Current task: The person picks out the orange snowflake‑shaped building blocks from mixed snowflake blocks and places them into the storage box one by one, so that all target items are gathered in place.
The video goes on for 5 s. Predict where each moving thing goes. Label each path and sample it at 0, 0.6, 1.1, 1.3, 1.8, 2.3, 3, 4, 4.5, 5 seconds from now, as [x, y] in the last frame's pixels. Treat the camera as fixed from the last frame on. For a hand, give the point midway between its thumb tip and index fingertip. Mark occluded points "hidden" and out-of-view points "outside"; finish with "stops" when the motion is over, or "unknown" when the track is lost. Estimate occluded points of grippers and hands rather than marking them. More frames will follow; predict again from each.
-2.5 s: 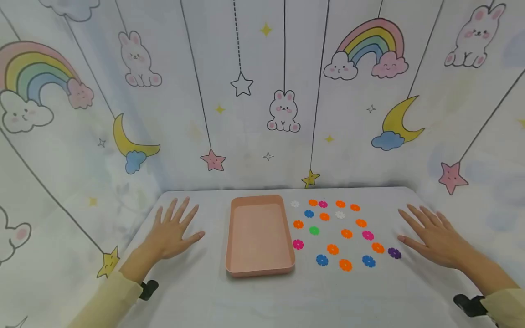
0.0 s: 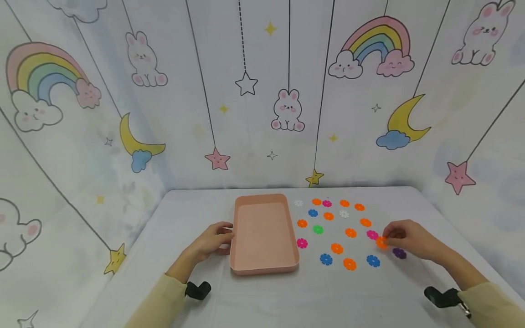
orange snowflake block: [381, 242] [349, 231] [315, 231] [302, 233] [280, 242] [262, 247] [246, 255] stops
right hand: [385, 242] [352, 231] [320, 230] [307, 232] [284, 241] [267, 245] [250, 254] [257, 250] [297, 237] [347, 219]

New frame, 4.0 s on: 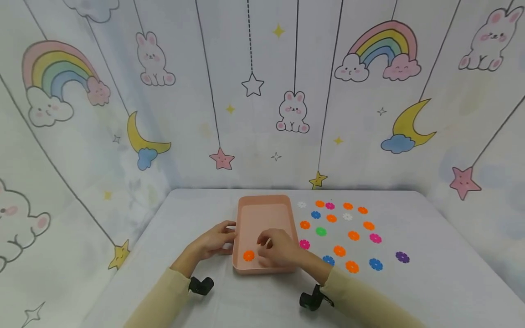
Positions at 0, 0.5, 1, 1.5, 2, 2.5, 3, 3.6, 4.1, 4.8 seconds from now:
orange snowflake block: [369, 226] [369, 226] [369, 226] [369, 226] [369, 225] [369, 225] [369, 225] [357, 222] [341, 223] [304, 231]
right hand: [259, 250] [299, 238] [350, 222] [375, 219] [375, 225] [374, 227] [375, 227] [362, 222] [345, 222] [309, 229]

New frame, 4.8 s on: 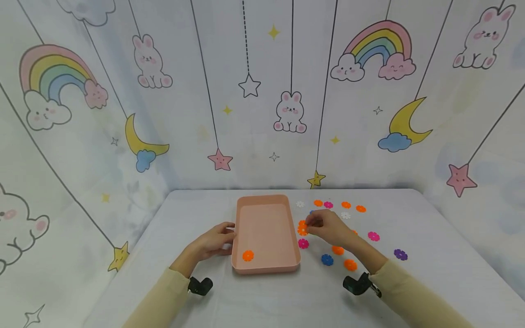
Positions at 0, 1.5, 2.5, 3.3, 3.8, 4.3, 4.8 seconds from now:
orange snowflake block: [303, 231] [263, 251] stops
right hand: [307, 228] [265, 250] [297, 238] [351, 230] [356, 233] stops

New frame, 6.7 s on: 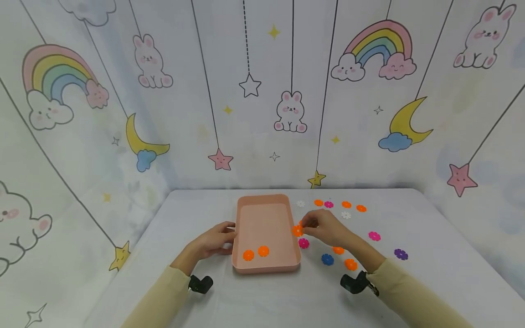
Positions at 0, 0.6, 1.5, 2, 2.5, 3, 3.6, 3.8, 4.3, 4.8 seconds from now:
orange snowflake block: [298, 231] [271, 236] [255, 240] stops
right hand: [303, 231] [276, 235] [260, 239] [261, 240] [271, 239] [313, 228] [365, 210] stops

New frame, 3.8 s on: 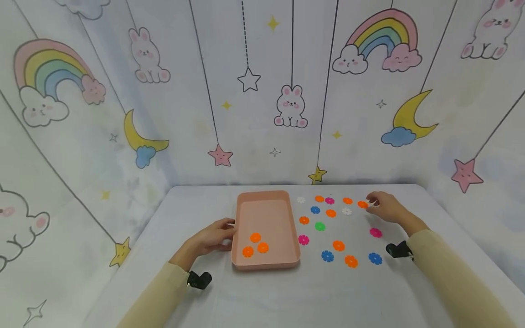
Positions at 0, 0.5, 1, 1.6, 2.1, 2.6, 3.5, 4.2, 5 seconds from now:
orange snowflake block: [363, 205] [362, 204] [363, 205] [363, 205] [358, 204] [344, 207] [297, 222] [271, 233] [268, 235]
right hand: [369, 206] [367, 207] [369, 208] [370, 206] [363, 205] [349, 206] [304, 222] [275, 232] [271, 233]

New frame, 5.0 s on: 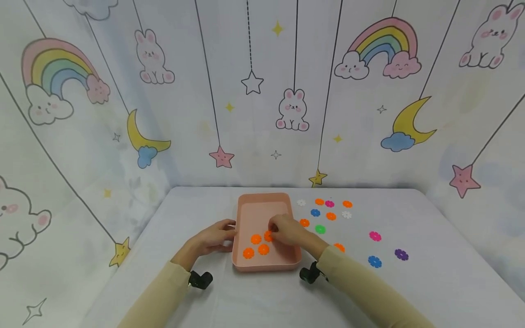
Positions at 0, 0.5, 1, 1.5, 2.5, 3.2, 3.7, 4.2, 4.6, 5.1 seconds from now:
orange snowflake block: [351, 264] [351, 264] [351, 264] [351, 264] [350, 262] [332, 241] [300, 228] [271, 222] [257, 220] [250, 227]
right hand: [271, 235] [274, 231] [306, 228] [344, 245] [354, 265] [337, 240] [305, 228] [276, 220] [260, 218] [254, 226]

